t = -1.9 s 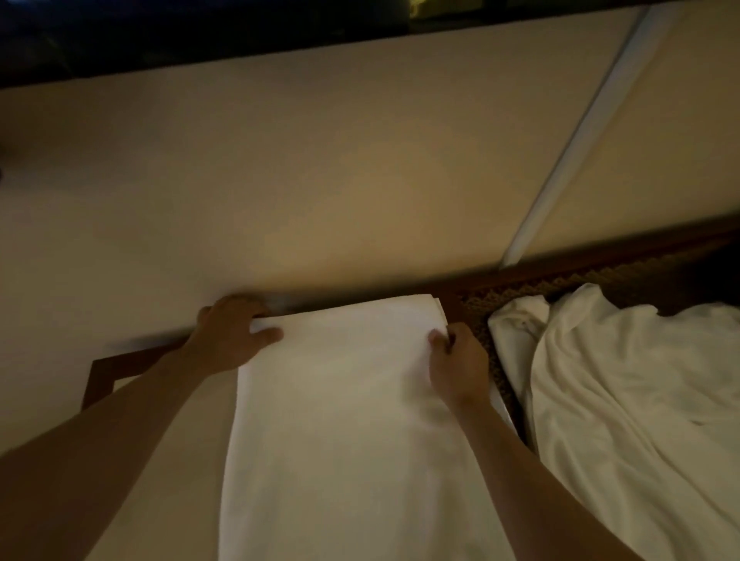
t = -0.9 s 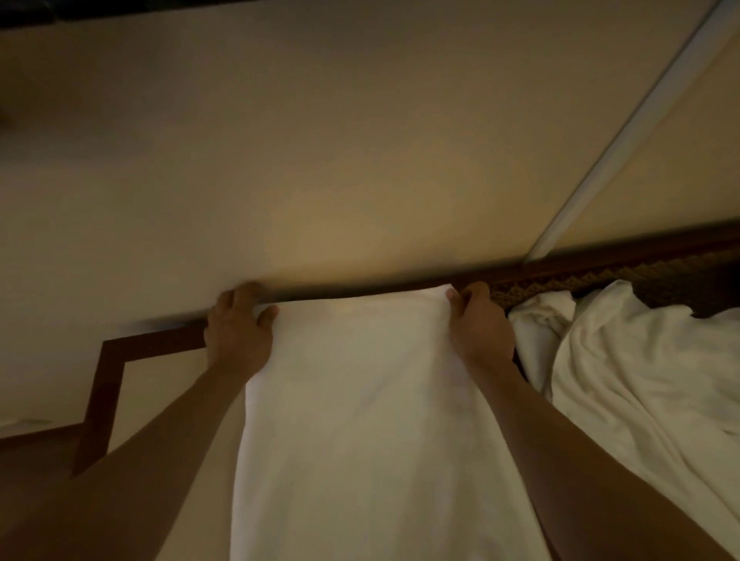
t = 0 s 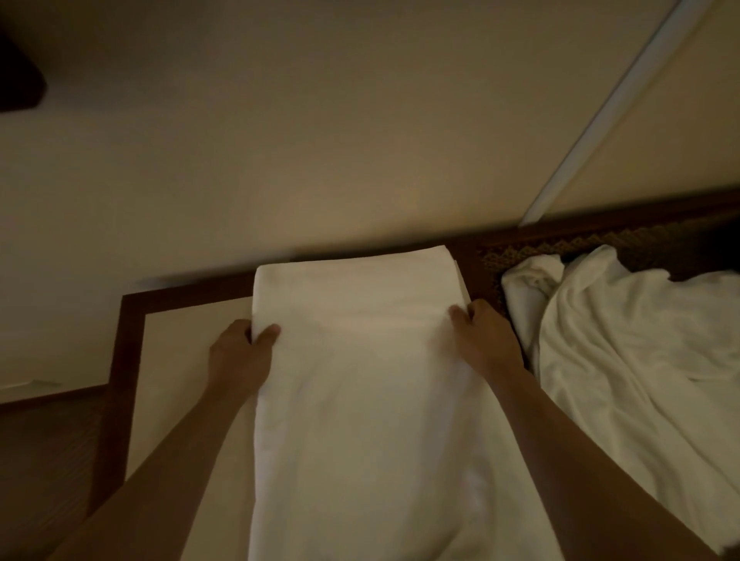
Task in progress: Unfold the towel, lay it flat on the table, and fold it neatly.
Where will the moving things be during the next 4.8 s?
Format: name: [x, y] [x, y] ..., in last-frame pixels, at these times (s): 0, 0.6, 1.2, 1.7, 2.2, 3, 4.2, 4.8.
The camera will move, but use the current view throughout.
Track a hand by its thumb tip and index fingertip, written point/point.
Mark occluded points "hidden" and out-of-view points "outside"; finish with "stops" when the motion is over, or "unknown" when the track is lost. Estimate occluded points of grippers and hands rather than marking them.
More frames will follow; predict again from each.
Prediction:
white hotel towel: [370, 428] [357, 427] [358, 428] [366, 439] [366, 494] outside [395, 560] [395, 554]
left hand: [271, 321]/[259, 332] [258, 368]/[262, 375] [268, 346]/[257, 321] [312, 316]/[298, 284] outside outside outside outside
right hand: [457, 306]/[465, 318] [410, 346]/[449, 313] [392, 347]/[403, 308] [407, 293]/[424, 261] [435, 542]/[451, 493] outside outside outside

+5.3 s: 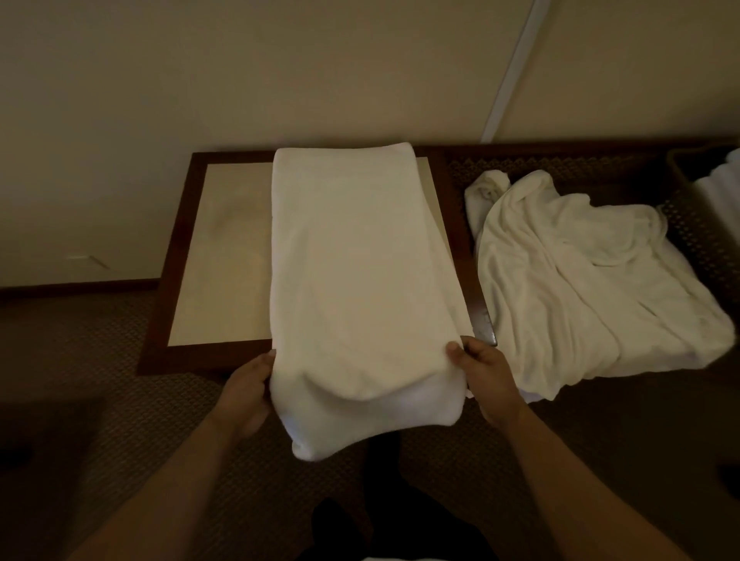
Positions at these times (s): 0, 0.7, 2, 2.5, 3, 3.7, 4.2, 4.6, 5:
white hotel towel: [358, 295] [360, 289] [356, 269] [356, 271] [362, 263] [362, 260] [358, 248] [351, 229] [350, 246]
left hand: [275, 353]/[292, 351] [280, 358]/[265, 350] [269, 383]/[274, 374] [278, 289]/[277, 304] [278, 274]/[272, 287] [308, 254]/[280, 238] [321, 195]/[298, 180] [315, 149]/[296, 148] [305, 129]/[294, 142]
right hand: [450, 345]/[440, 352] [451, 357]/[452, 360] [452, 352]/[448, 367] [444, 289]/[451, 306] [444, 278]/[449, 290] [404, 259]/[414, 229] [393, 192]/[406, 169] [379, 148]/[392, 146] [393, 125]/[402, 144]

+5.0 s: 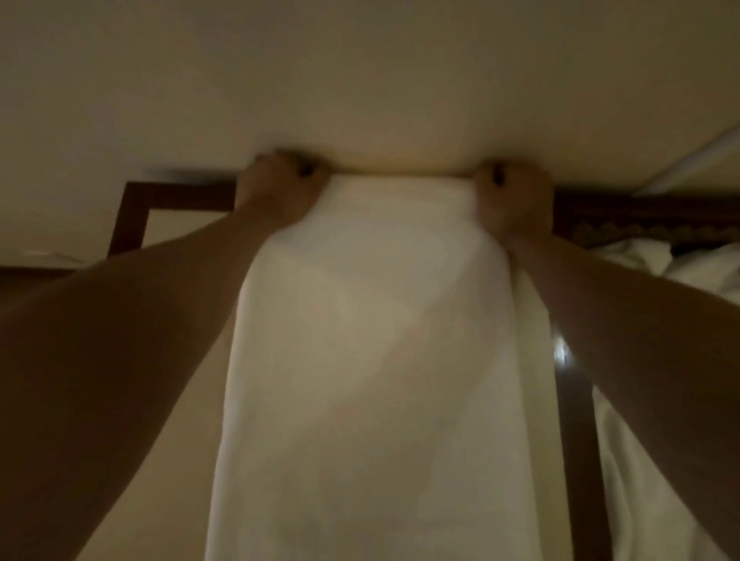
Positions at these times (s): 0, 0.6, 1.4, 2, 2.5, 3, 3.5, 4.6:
white hotel towel: [379, 382] [374, 443] [378, 549] [377, 529] [380, 509] outside outside [370, 440]
left hand: [320, 161]/[301, 172] [239, 510]/[225, 465] outside outside outside outside outside [230, 424]/[221, 411]
right hand: [486, 163]/[493, 190] [496, 500]/[515, 445] outside outside outside outside outside [504, 445]/[520, 418]

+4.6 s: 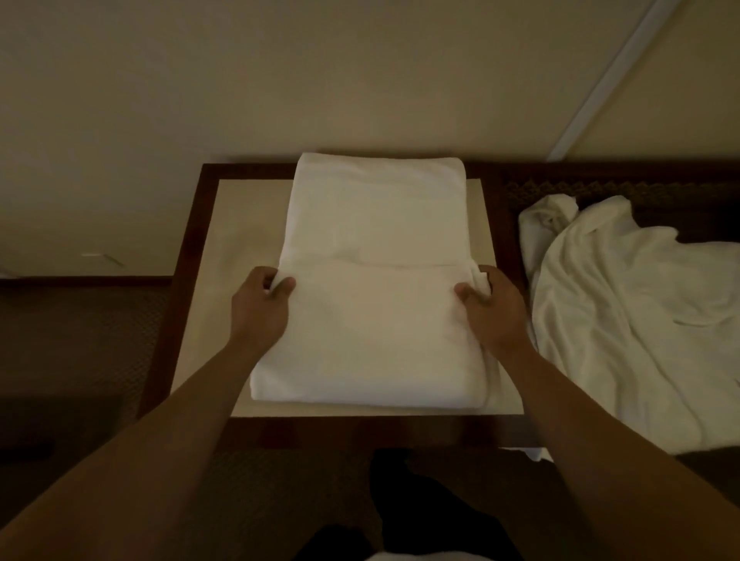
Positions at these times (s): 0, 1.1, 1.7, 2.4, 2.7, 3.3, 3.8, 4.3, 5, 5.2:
white hotel towel: [376, 289] [357, 393] [367, 325] [366, 318] [366, 376] [567, 510] outside outside outside outside
left hand: [288, 278]/[279, 278] [216, 446]/[210, 427] [290, 235]/[277, 229] [341, 359]/[350, 357] [296, 366]/[281, 360] [574, 516]/[528, 442] outside outside outside outside
right hand: [460, 284]/[470, 274] [490, 514]/[472, 465] [479, 278]/[486, 266] [405, 289]/[427, 265] [402, 396]/[419, 383] outside outside outside outside outside

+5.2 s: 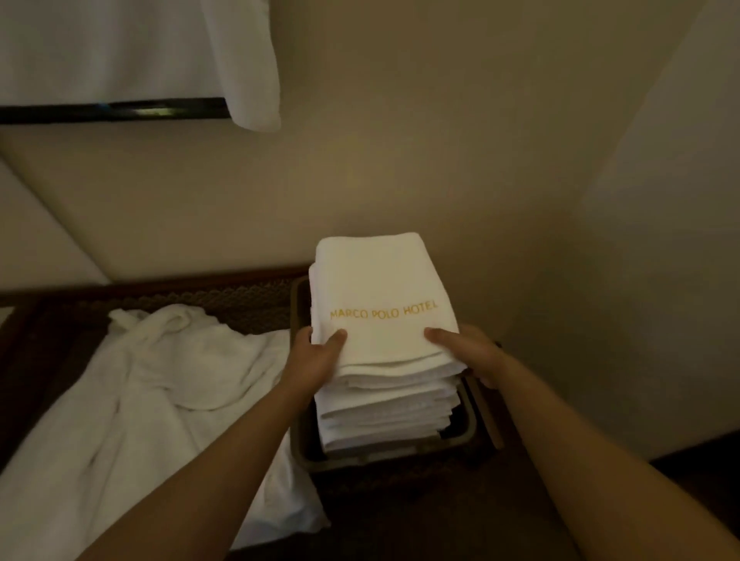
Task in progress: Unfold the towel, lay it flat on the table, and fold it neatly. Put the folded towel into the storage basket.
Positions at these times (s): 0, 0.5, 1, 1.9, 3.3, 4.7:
white hotel towel: [382, 303] [369, 318] [358, 307] stops
white hotel towel: [162, 411] [162, 411] [162, 411] [175, 421] outside hidden
left hand: [344, 324]/[317, 329] [330, 363]/[321, 367] [230, 404]/[233, 398] [172, 357]/[182, 341] outside unknown
right hand: [426, 334]/[425, 335] [416, 354]/[428, 341] [250, 391]/[234, 357] [208, 361]/[217, 355] outside unknown

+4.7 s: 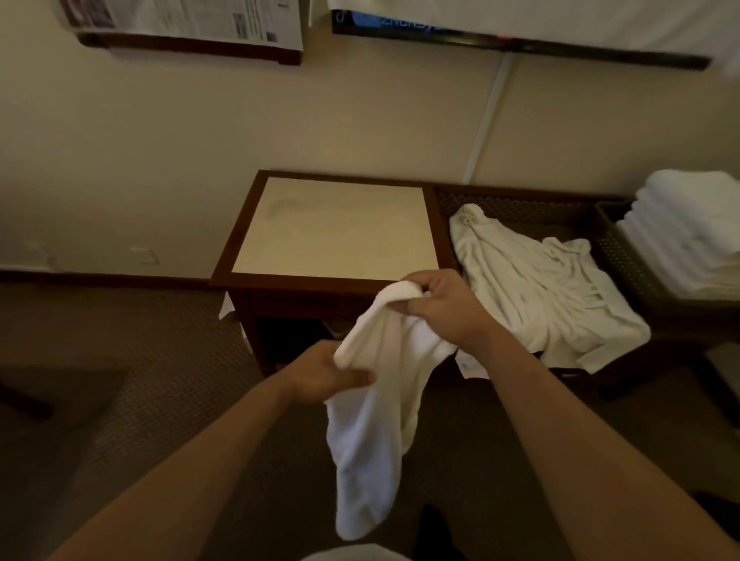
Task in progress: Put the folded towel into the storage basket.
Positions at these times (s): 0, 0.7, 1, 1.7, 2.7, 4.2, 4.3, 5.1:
white hotel towel: [376, 399] [347, 414] [373, 408] [422, 391] [347, 454] [374, 458] [380, 465] [390, 454]
left hand: [375, 373]/[373, 363] [361, 382]/[345, 366] [282, 407]/[281, 417] [383, 385]/[365, 381] [379, 384]/[390, 369] [364, 385]/[365, 386] [377, 393]/[382, 394] [401, 386]/[396, 393]
right hand: [390, 303]/[385, 298] [383, 320]/[372, 310] [434, 312]/[425, 298] [404, 307]/[410, 309] [363, 392]/[356, 356] [393, 390]/[385, 384] [390, 391]/[383, 380] [421, 357]/[408, 338]

